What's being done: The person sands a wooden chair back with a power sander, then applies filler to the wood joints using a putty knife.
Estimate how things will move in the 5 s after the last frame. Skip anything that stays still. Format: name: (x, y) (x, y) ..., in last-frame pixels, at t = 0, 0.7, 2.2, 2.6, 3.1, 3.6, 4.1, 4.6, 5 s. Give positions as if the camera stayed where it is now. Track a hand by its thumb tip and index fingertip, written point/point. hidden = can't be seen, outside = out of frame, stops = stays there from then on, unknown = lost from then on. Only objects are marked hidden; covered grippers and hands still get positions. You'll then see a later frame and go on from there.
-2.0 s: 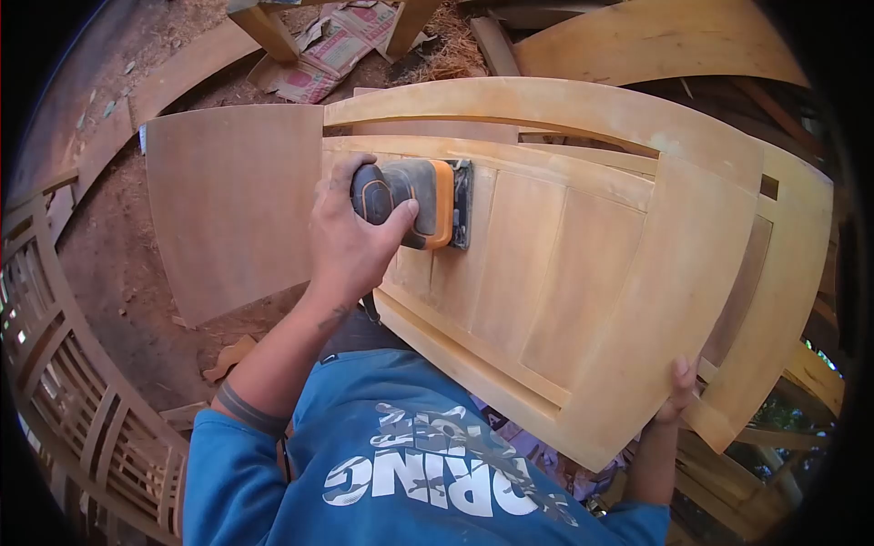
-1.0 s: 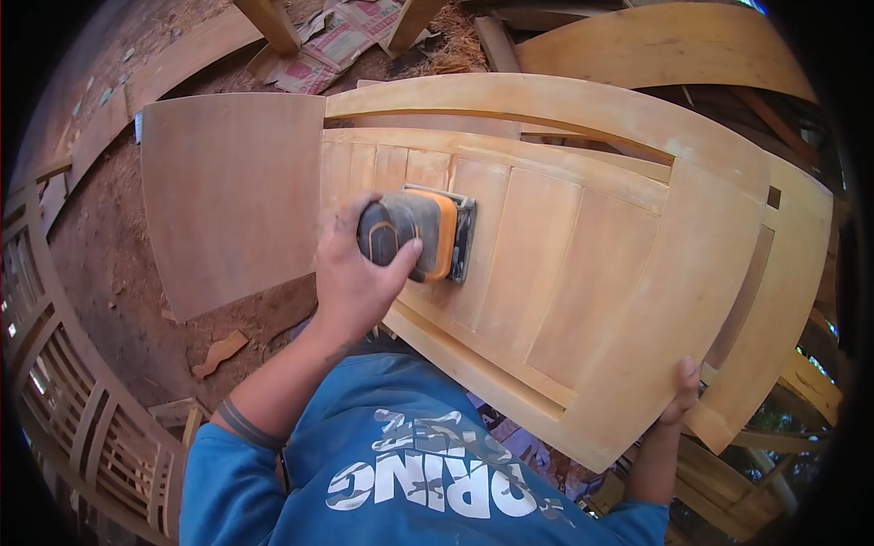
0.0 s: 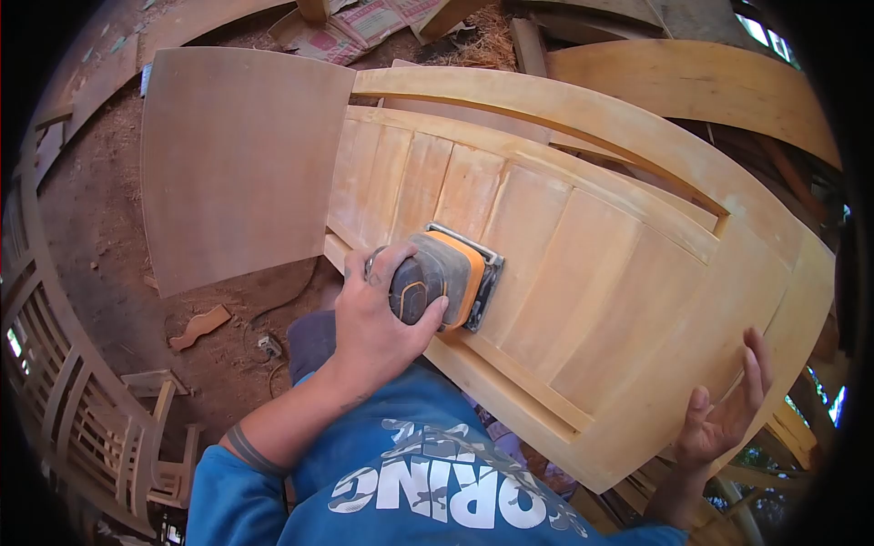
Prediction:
orange and grey power sander: (440, 281) (383, 277) (437, 149) (426, 150) (452, 171) (520, 173) (411, 209) (418, 257) (445, 219)
left hand: (434, 300)/(410, 244) (388, 306)/(365, 257) (424, 162)/(413, 104) (418, 159)/(405, 102) (436, 187)/(426, 124) (498, 198)/(506, 122) (403, 228)/(379, 173) (412, 289)/(393, 231) (433, 248)/(413, 179)
right hand: (706, 387)/(753, 342) (522, 158)/(505, 149) (753, 328)/(787, 289) (720, 394)/(721, 364) (716, 385)/(722, 357) stops

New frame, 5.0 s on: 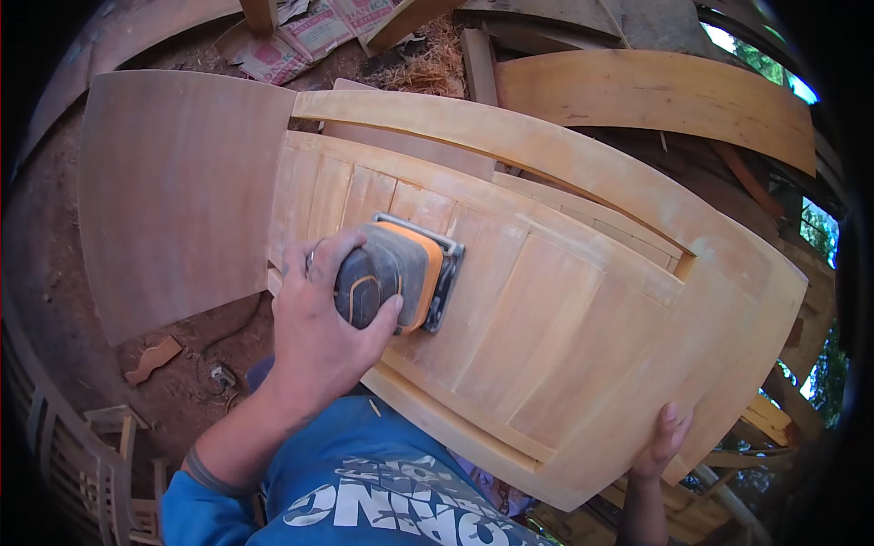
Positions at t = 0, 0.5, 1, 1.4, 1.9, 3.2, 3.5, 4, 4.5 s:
orange and grey power sander: (393, 277) (410, 246) (446, 269) (377, 314) (376, 302) (263, 527) outside outside outside
left hand: (382, 305)/(357, 236) (398, 265)/(372, 195) (427, 286)/(415, 211) (371, 331)/(340, 277) (367, 323)/(337, 264) outside/(251, 545) outside outside outside
right hand: (670, 408)/(682, 380) (670, 408)/(682, 377) (668, 408)/(680, 380) (669, 409)/(678, 378) (676, 409)/(677, 382) (676, 434)/(688, 379) (675, 415)/(691, 358) (643, 459)/(681, 409) (641, 447)/(672, 406)

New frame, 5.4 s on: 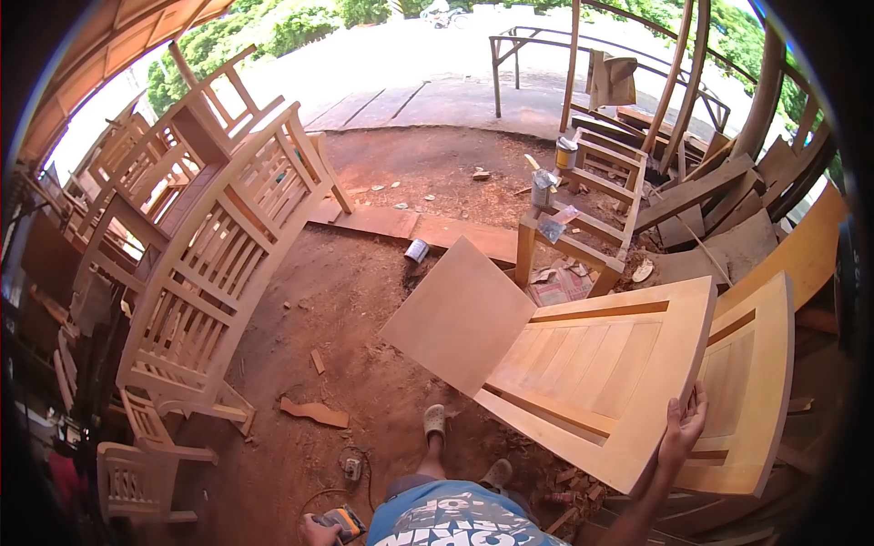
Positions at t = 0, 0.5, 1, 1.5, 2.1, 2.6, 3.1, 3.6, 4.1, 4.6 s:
orange and grey power sander: (339, 524) outside (359, 534) (344, 528) (265, 417) hidden hidden hidden hidden hidden
left hand: (343, 529)/(314, 518) outside/(337, 540) (364, 536)/(338, 528) (351, 528)/(325, 521) (273, 423)/(255, 420) (259, 408)/(246, 420) (244, 288)/(231, 295) (241, 283)/(231, 293) (239, 290)/(231, 302) (249, 366)/(252, 384)
right hand: (678, 398)/(696, 382) (592, 446)/(589, 440) (541, 475)/(538, 470) (527, 468)/(522, 468) (401, 333)/(404, 333) (369, 323)/(375, 326) (342, 262)/(349, 264) (301, 281)/(307, 285) (307, 271)/(314, 272) (319, 321)/(320, 322)

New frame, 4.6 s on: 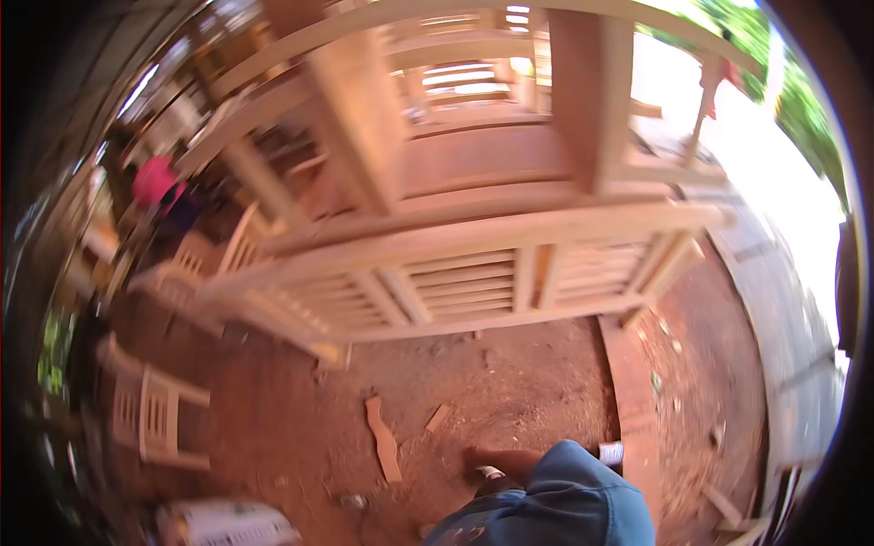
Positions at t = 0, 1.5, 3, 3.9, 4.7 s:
left hand: (328, 544)/outside outside (578, 414)/(576, 406) (647, 443)/(640, 442) (627, 481)/(628, 478)
right hand: (464, 463)/(465, 458) (346, 509)/(344, 502) (468, 529)/(461, 530) (542, 545)/outside (474, 513)/(467, 518)

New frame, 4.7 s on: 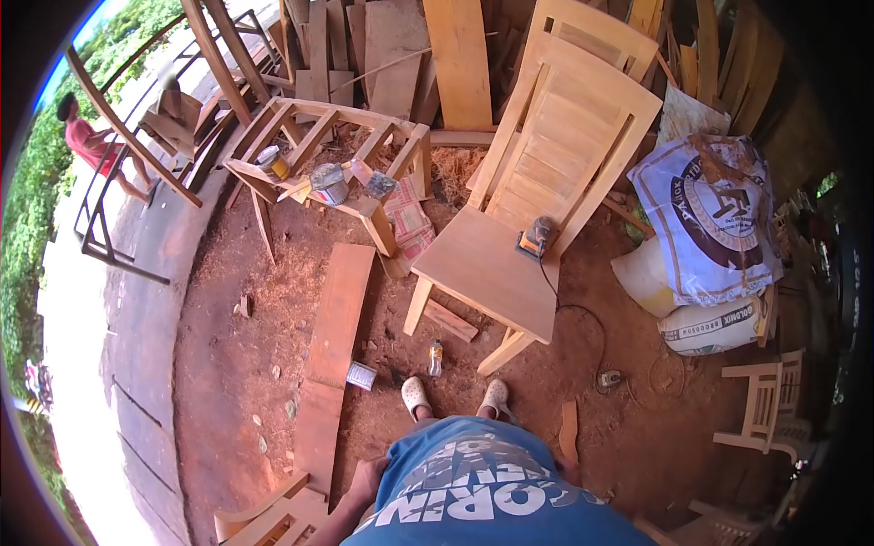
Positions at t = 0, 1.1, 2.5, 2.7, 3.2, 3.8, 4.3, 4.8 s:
wide stained metal putty knife: (381, 184) (381, 184) (388, 180) (444, 166) (664, 192) (637, 215) (591, 142) (625, 111)
left hand: (393, 473)/(390, 471) (436, 448)/(429, 447) (396, 178)/(390, 181) (451, 172)/(444, 165) (688, 208)/(680, 203) (667, 225)/(651, 207) (609, 133)/(604, 134) (642, 104)/(628, 102)
right hand: (541, 472)/(548, 462) (598, 456)/(594, 450) (608, 346)/(609, 345) (618, 371)/(617, 368) (684, 323)/(679, 314) (657, 207)/(658, 212) (632, 128)/(624, 132) (633, 86)/(622, 89)

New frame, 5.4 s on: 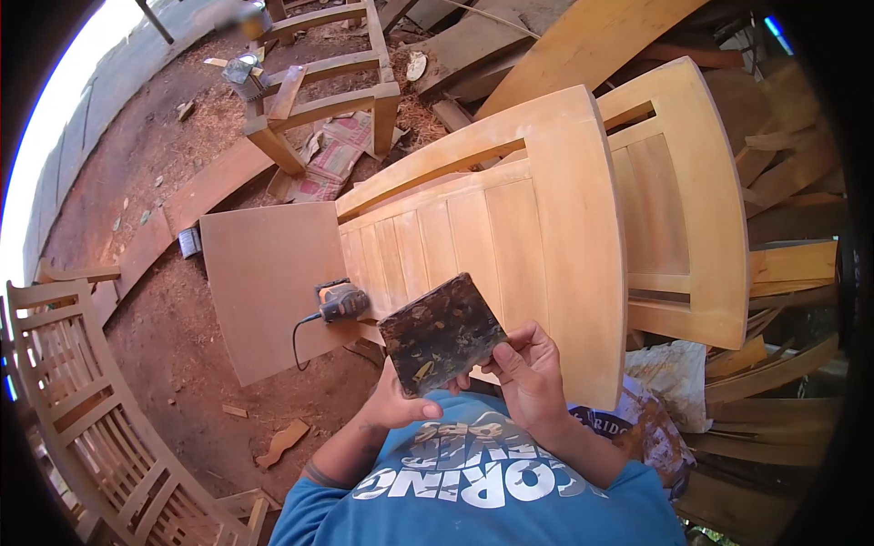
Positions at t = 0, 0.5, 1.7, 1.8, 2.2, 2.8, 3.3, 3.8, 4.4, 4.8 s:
wide stained metal putty knife: (441, 334) (459, 368) (482, 219) (482, 219) (481, 220) (402, 169) (398, 184) (407, 194) (413, 184) (419, 182)
left hand: (438, 410)/(457, 357) (473, 388)/(477, 364) (469, 211)/(464, 205) (469, 211)/(463, 206) (467, 217)/(462, 205) (417, 185)/(423, 185) (409, 196)/(408, 190) (413, 202)/(412, 194) (413, 198)/(413, 183) (417, 196)/(415, 191)
right hand: (502, 346)/(509, 340) (551, 347)/(566, 297) (587, 207)/(621, 163) (588, 208)/(623, 163) unknown

